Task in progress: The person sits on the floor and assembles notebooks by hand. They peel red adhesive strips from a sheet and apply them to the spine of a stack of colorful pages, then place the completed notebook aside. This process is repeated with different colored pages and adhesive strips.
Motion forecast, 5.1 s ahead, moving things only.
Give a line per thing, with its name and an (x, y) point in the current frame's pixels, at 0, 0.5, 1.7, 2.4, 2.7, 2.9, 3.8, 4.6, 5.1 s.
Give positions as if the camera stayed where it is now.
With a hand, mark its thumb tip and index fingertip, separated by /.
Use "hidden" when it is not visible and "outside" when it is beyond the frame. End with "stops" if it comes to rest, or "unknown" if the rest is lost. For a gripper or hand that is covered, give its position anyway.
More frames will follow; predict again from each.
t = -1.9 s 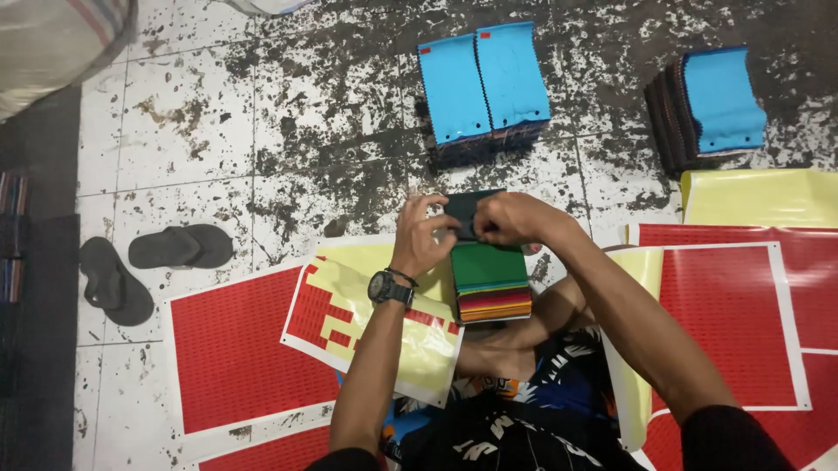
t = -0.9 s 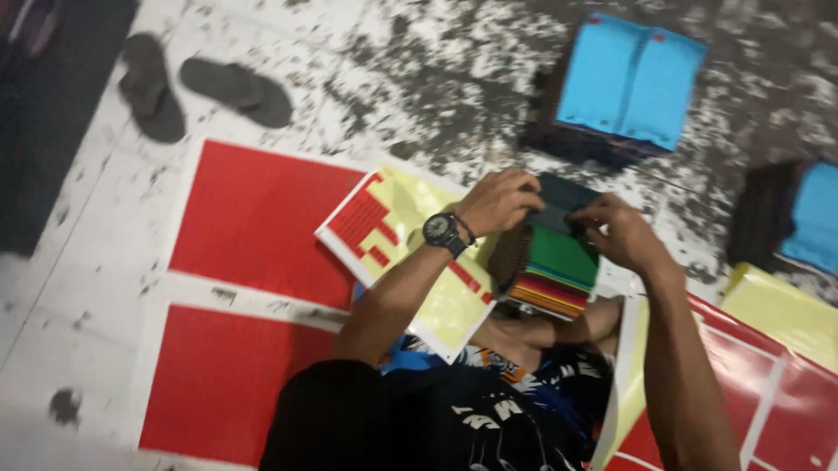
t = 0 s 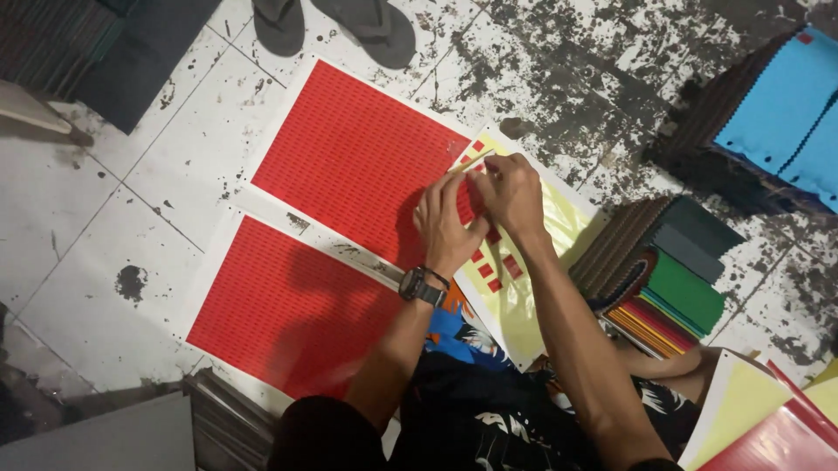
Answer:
left hand: (481, 220)/(464, 175) (477, 222)/(463, 175) (480, 222)/(463, 175) (475, 223)/(454, 174) (476, 222)/(459, 172) (488, 222)/(441, 164) (474, 215)/(455, 162) (473, 211)/(444, 159) (473, 210)/(445, 159)
right hand: (471, 176)/(482, 166) (475, 177)/(479, 175) (492, 213)/(496, 200) (478, 207)/(484, 203) (487, 217)/(490, 202) (492, 223)/(489, 196) (476, 201)/(478, 200) (473, 195)/(476, 191) (477, 197)/(476, 199)

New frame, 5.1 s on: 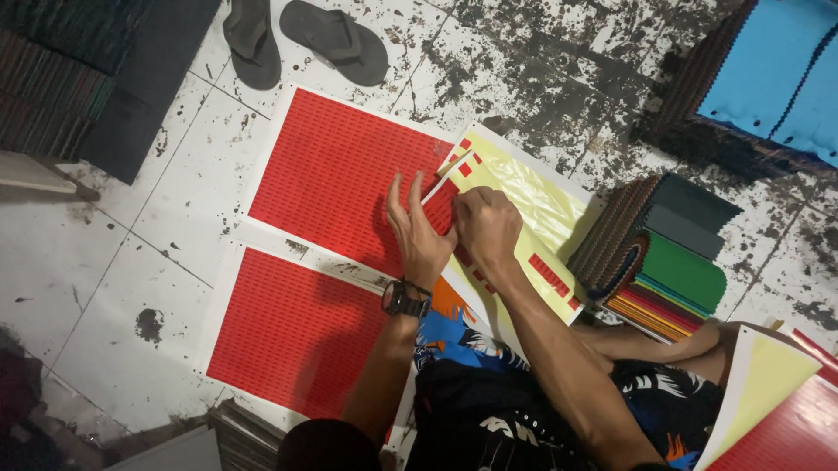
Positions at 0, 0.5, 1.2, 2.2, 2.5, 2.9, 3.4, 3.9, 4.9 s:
small red sticker: hidden hidden hidden hidden hidden hidden (443, 203) (653, 233) hidden
left hand: (460, 217)/(423, 172) (398, 185)/(383, 162) (449, 220)/(407, 171) (411, 176)/(382, 156) (447, 218)/(407, 168) (444, 221)/(407, 170) (417, 161)/(412, 133) (689, 175)/(717, 171) (652, 196)/(661, 195)
right hand: (463, 203)/(462, 206) (426, 223)/(430, 210) (456, 203)/(459, 201) (472, 202)/(471, 207) (447, 203)/(452, 191) (443, 205)/(446, 200) (456, 227)/(460, 224) (689, 234)/(708, 218) (708, 210)/(701, 208)

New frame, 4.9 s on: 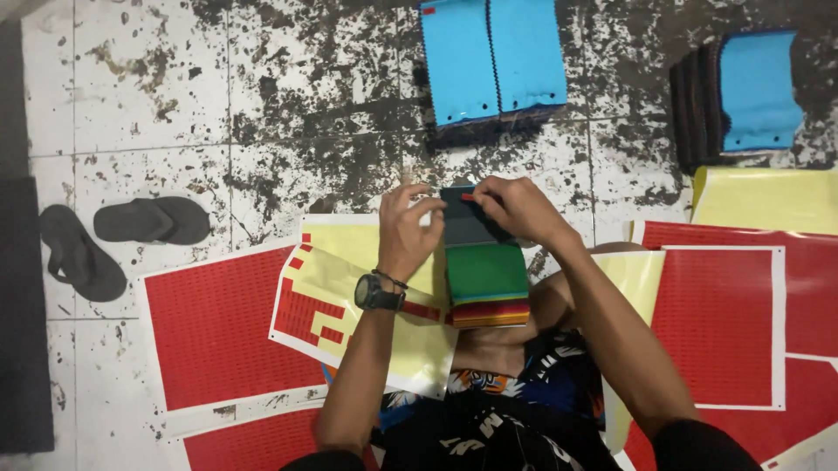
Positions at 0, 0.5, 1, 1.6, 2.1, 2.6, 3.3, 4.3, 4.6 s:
small red sticker: (467, 198) (452, 195) (450, 196) hidden hidden hidden hidden hidden hidden
left hand: (436, 213)/(442, 208) (431, 218)/(445, 209) (433, 221)/(448, 203) (412, 213)/(420, 179) (435, 213)/(444, 183) (437, 210)/(444, 180) (434, 222)/(444, 211) (418, 218)/(424, 190) (431, 216)/(439, 189)
right hand: (479, 201)/(477, 200) (463, 201)/(463, 201) (458, 205)/(462, 202) (473, 190)/(479, 198) (463, 218)/(460, 209) (466, 210)/(464, 204) (465, 206)/(466, 203) (471, 238)/(473, 221) (459, 220)/(455, 214)

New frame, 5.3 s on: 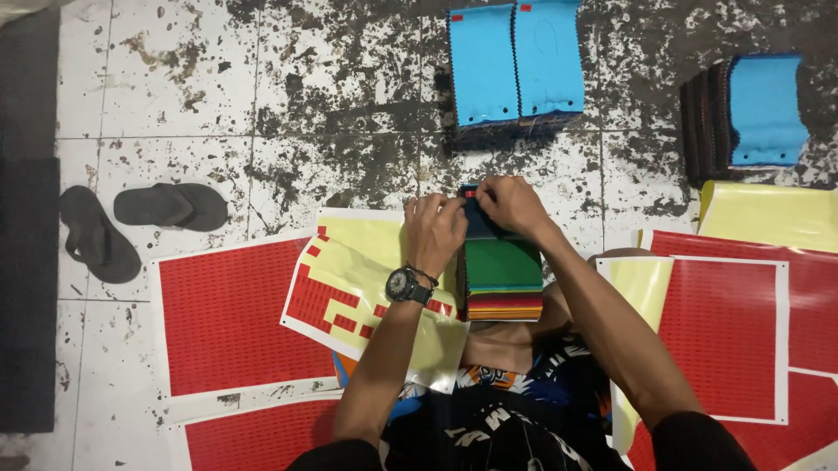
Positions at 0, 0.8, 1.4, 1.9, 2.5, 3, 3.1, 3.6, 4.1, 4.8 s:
small red sticker: hidden (446, 198) (469, 203) (471, 192) hidden hidden hidden hidden hidden hidden
left hand: (458, 212)/(462, 204) (439, 206)/(445, 177) (459, 198)/(464, 174) (459, 209)/(461, 208) (457, 213)/(469, 196) (441, 200)/(451, 190) (438, 196)/(442, 183) (475, 173)/(478, 163) (462, 210)/(461, 209) (461, 212)/(466, 201)
right hand: (478, 202)/(481, 204) (494, 200)/(501, 203) (477, 210)/(477, 208) (482, 198)/(484, 197) (476, 200)/(489, 199) (488, 183)/(499, 192) (494, 202)/(501, 201) (477, 216)/(472, 214) (479, 200)/(481, 199) (475, 201)/(480, 200)

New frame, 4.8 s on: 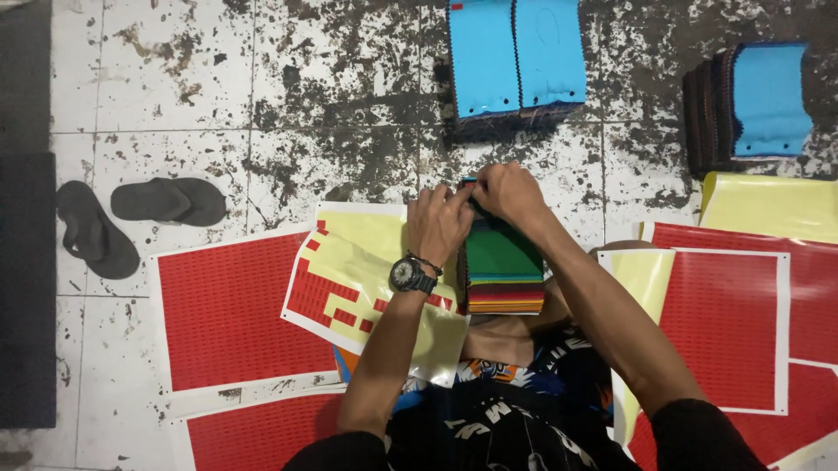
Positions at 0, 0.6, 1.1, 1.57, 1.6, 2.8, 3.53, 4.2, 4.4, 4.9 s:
small red sticker: hidden hidden hidden (470, 210) (472, 205) (467, 189) hidden hidden hidden hidden
left hand: (462, 205)/(467, 194) (458, 198)/(458, 185) (465, 157)/(471, 149) (444, 162)/(445, 156) (442, 165)/(443, 157) (462, 204)/(468, 191) (466, 203)/(475, 186) (469, 214)/(481, 203) (471, 215)/(483, 199) (465, 220)/(475, 189)
right hand: (476, 194)/(481, 193) (490, 175)/(500, 185) (478, 217)/(471, 214) (478, 209)/(476, 211) (479, 207)/(477, 209) (495, 185)/(494, 167) (502, 195)/(511, 194) (507, 230)/(501, 209) (509, 232)/(494, 202) (503, 215)/(484, 176)

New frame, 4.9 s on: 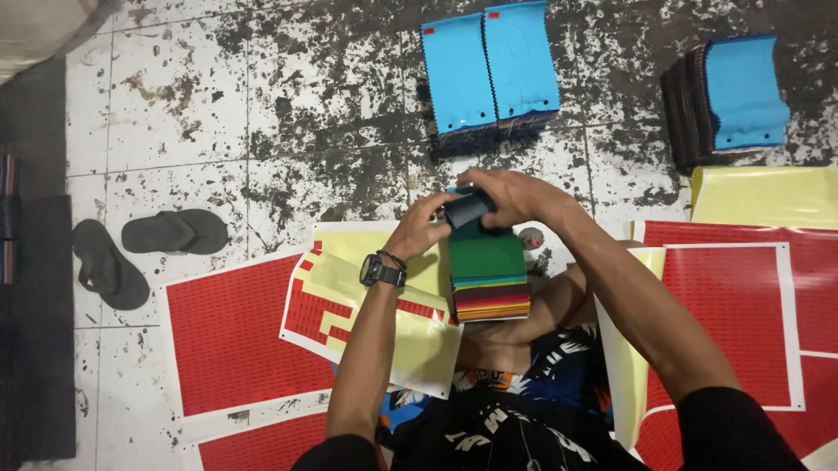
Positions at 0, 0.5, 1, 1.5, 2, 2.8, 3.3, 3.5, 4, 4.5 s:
multicolored fabric swatch book with blue cover: (486, 259) (486, 255) (486, 253) (486, 257) (483, 264) (483, 244) (483, 248) (484, 252) (488, 244) (488, 191)
left hand: (450, 232)/(460, 201) (463, 215)/(458, 195) (465, 207)/(459, 190) (465, 208)/(463, 192) (467, 235)/(474, 224) (467, 210)/(450, 170) (469, 225)/(459, 174) (471, 240)/(440, 186) (490, 293)/(456, 241) (486, 253)/(456, 198)
right hand: (487, 224)/(467, 188) (520, 199)/(510, 175) (501, 305)/(516, 282) (506, 306)/(508, 315) (508, 288)/(509, 291) (487, 211)/(525, 168) (477, 228)/(484, 198) (485, 211)/(489, 192) (484, 186)/(488, 187) (485, 110)/(490, 123)

